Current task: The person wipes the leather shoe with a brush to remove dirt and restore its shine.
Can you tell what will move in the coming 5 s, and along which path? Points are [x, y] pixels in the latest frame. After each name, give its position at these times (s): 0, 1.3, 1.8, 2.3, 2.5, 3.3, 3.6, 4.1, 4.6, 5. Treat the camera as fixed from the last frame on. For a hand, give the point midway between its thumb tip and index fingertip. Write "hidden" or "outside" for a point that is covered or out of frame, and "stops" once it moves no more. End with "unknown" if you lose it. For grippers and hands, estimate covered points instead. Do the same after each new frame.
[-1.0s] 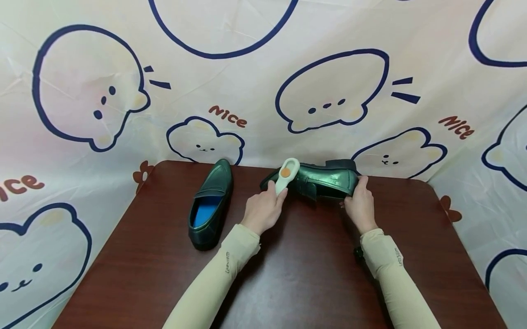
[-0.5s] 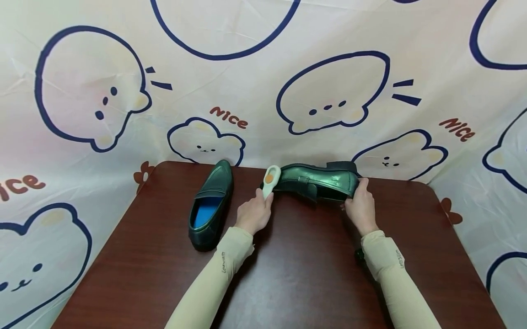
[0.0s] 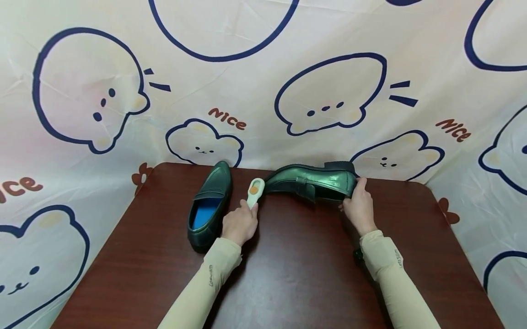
white shoe brush with orange spot: [253, 195] [255, 194] [257, 200] [257, 195] [257, 195] [259, 197] [258, 199] [259, 198] [222, 185] [180, 184]
dark green leather loafer: [313, 183] [313, 183] [313, 183] [313, 182] [312, 182] [319, 191] [320, 191] [317, 197] [313, 201] [312, 202]
left hand: [247, 208] [250, 208] [248, 213] [248, 210] [247, 210] [249, 214] [248, 215] [249, 215] [212, 205] [171, 202]
right hand: [347, 189] [347, 188] [348, 189] [348, 186] [348, 186] [356, 197] [352, 188] [337, 197] [329, 204] [325, 203]

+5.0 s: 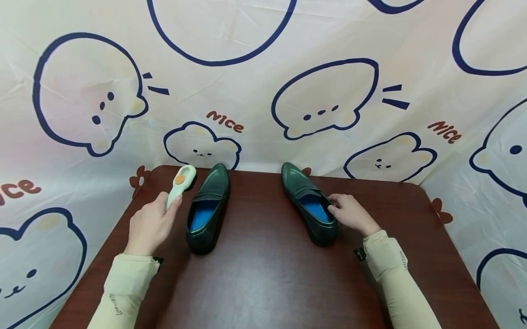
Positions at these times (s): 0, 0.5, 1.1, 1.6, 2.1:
white shoe brush with orange spot: [178, 186] [167, 196] [170, 207] stops
dark green leather loafer: [309, 203] [295, 206] [294, 206] [277, 205] [254, 206]
left hand: [169, 204] [157, 213] [160, 222] [159, 223] [163, 214]
right hand: [322, 204] [306, 208] [303, 205] [285, 205] [261, 206]

